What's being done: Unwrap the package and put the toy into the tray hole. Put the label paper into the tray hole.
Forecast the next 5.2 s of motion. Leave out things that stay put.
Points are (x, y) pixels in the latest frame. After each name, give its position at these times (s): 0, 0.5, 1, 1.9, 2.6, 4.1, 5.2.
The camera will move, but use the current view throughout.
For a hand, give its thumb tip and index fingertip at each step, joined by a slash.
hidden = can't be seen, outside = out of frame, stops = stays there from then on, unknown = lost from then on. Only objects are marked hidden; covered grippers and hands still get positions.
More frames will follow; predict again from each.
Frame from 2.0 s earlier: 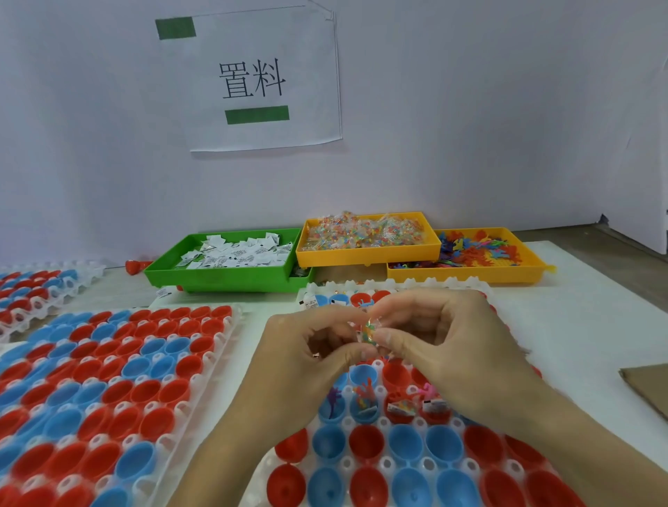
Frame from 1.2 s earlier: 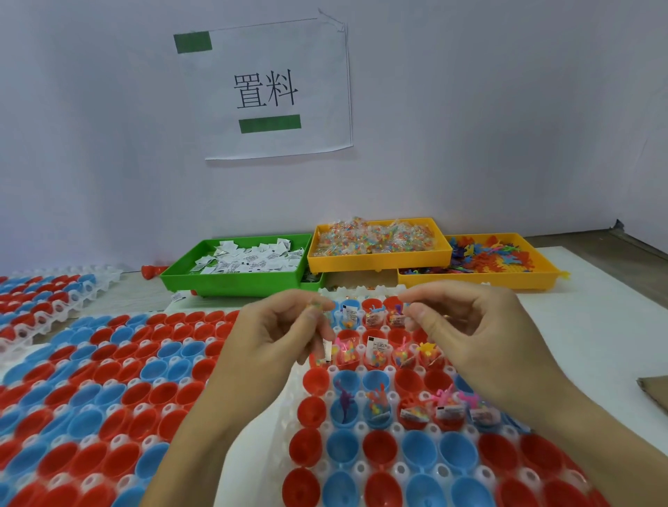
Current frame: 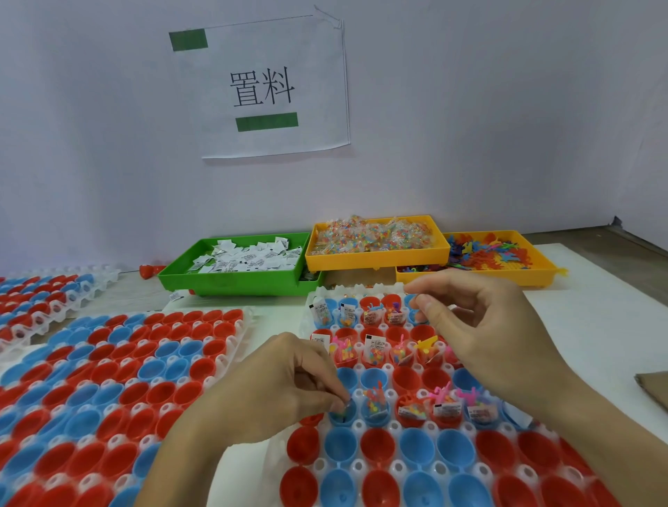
white printed label paper: hidden hidden hidden hidden (269, 238) (262, 238) (341, 402)
left hand: (342, 405)/(355, 399) (348, 411)/(360, 409) (344, 346)/(337, 370) (263, 266)/(261, 258) (267, 234)/(260, 236) (266, 239)/(260, 238) (342, 401)/(348, 398)
right hand: (417, 298)/(403, 288) (417, 298)/(403, 287) (451, 272)/(438, 263) (493, 264)/(479, 259) (492, 267)/(477, 261) (484, 270)/(475, 264) (483, 272)/(470, 266)

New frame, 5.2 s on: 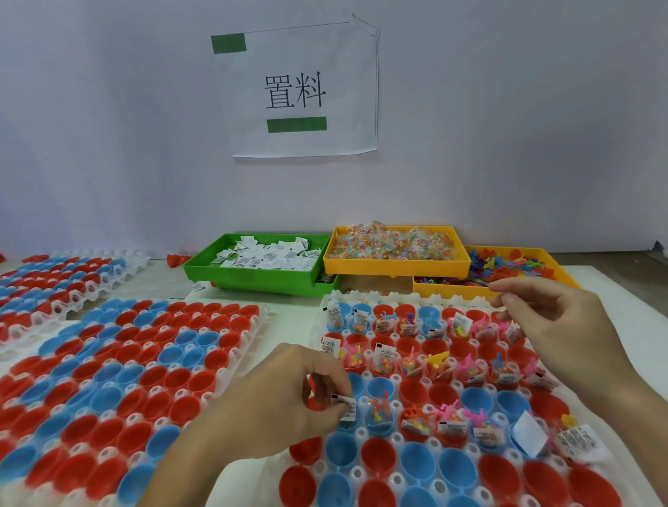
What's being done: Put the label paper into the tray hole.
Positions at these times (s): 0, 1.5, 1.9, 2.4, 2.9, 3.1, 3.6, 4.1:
left hand: (347, 407)/(352, 405) (350, 421)/(347, 398) (349, 396)/(349, 403) (350, 412)/(357, 392) (358, 404)/(347, 389) (356, 398)/(354, 402) (351, 405)/(351, 394) (358, 414)/(355, 379)

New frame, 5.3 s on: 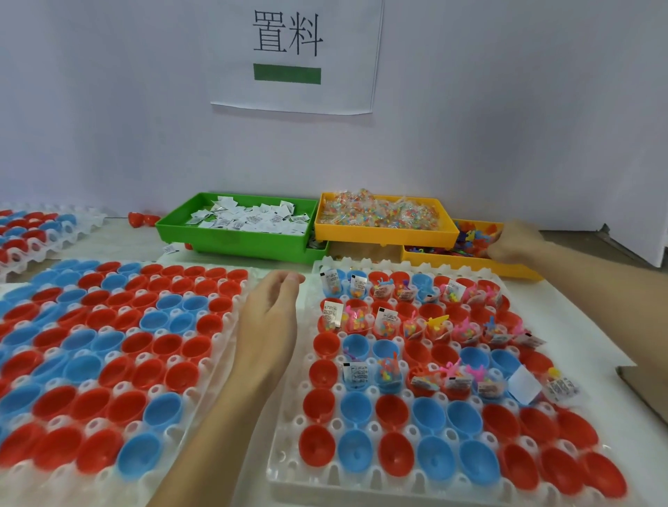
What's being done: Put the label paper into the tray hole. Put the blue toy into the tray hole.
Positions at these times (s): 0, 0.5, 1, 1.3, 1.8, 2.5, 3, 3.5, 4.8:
small red plastic toy: hidden (491, 235) (492, 237) (444, 237) (398, 315) (317, 318) (312, 338) (319, 361) (321, 365)
left hand: (290, 272)/(309, 271) (289, 271)/(308, 272) (293, 274)/(314, 276) (317, 277)/(333, 276) (402, 328)/(403, 310) (316, 326)/(326, 324) (308, 337)/(318, 334) (319, 354)/(327, 357) (330, 350)/(338, 345)
right hand: (478, 252)/(493, 246) (492, 240)/(492, 246) (499, 228)/(494, 232) (453, 231)/(445, 235) (406, 314)/(397, 320) (449, 273)/(438, 272) (453, 272)/(441, 271) (457, 269)/(444, 269) (458, 267)/(445, 268)

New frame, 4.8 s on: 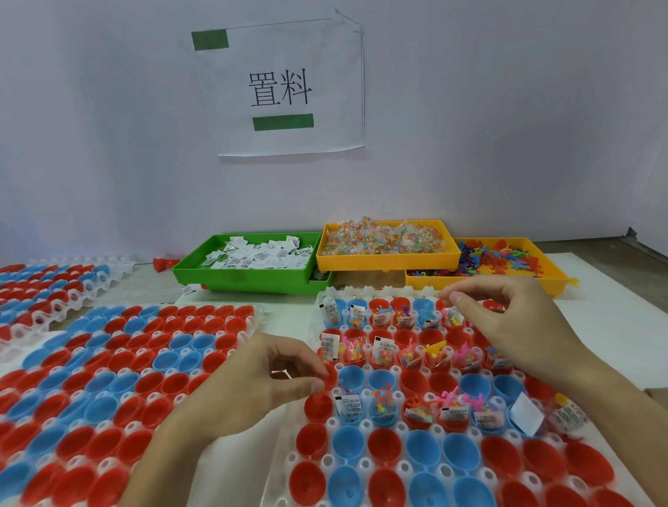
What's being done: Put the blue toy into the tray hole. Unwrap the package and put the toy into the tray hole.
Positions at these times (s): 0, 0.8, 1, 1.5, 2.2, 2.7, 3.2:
small clear packet of colorful pieces: hidden hidden hidden hidden (406, 228) (380, 301) (405, 315)
left hand: (324, 385)/(331, 379) (371, 247)/(370, 247) (388, 237)/(372, 245) (377, 221)/(362, 226) (398, 219)/(404, 224) (374, 284)/(376, 284) (410, 330)/(412, 306)
right hand: (451, 292)/(437, 294) (476, 281)/(462, 279) (483, 278)/(470, 277) (481, 279)/(469, 278) (480, 280)/(466, 278) (424, 309)/(413, 293) (420, 321)/(410, 298)

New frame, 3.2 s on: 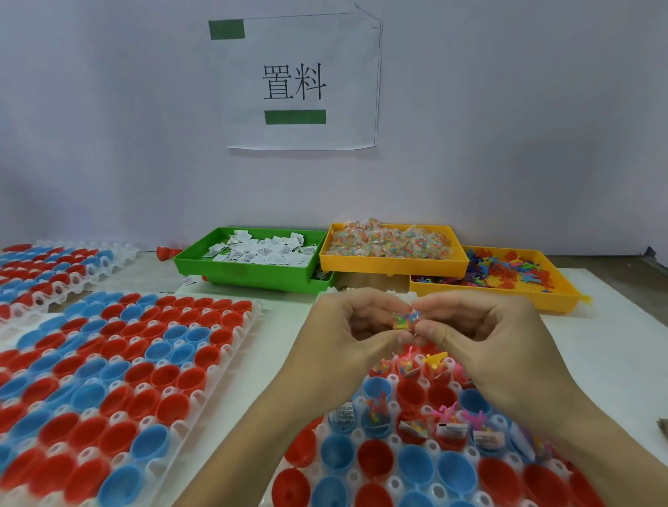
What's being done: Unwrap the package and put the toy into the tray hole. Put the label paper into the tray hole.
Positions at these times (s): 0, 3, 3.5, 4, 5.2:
small clear packet of colorful pieces: (406, 322) hidden (310, 407) stops
right hand: (422, 330)/(412, 305) (416, 327)/(397, 312) (417, 324)/(401, 310) (431, 317)/(415, 303) (430, 317)/(414, 305)

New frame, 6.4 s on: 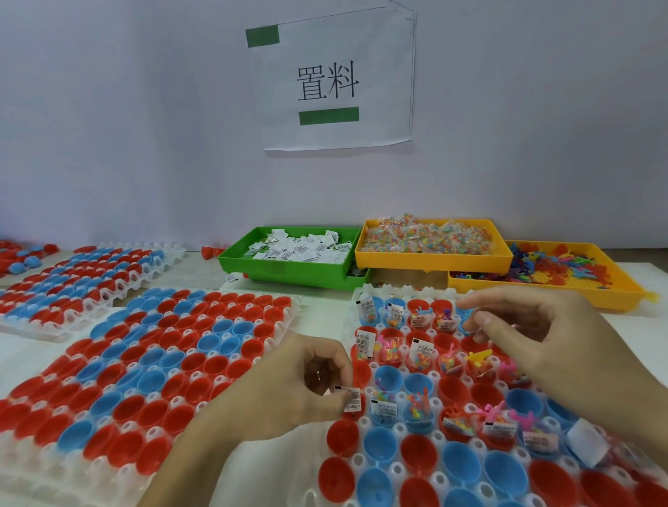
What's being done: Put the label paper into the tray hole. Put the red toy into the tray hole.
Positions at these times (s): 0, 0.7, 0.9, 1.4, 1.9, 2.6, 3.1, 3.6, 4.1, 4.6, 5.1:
small red plastic toy: hidden hidden hidden hidden hidden hidden hidden hidden hidden (581, 257) (600, 332)
left hand: (355, 399)/(351, 395) (363, 408)/(357, 401) (361, 407)/(356, 400) (361, 412)/(354, 393) (367, 406)/(357, 394) (345, 276)/(354, 272) (324, 290)/(348, 285) (322, 292)/(352, 290) (316, 293)/(345, 294) (318, 293)/(345, 295) (323, 292)/(347, 294)
right hand: (472, 315)/(455, 302) (476, 315)/(457, 303) (474, 314)/(457, 302) (477, 314)/(461, 301) (478, 312)/(461, 300) (550, 282)/(536, 275) (595, 296)/(573, 301) (580, 264)/(565, 262) (544, 278)/(543, 276) (583, 251)/(578, 249) (608, 330)/(595, 313)

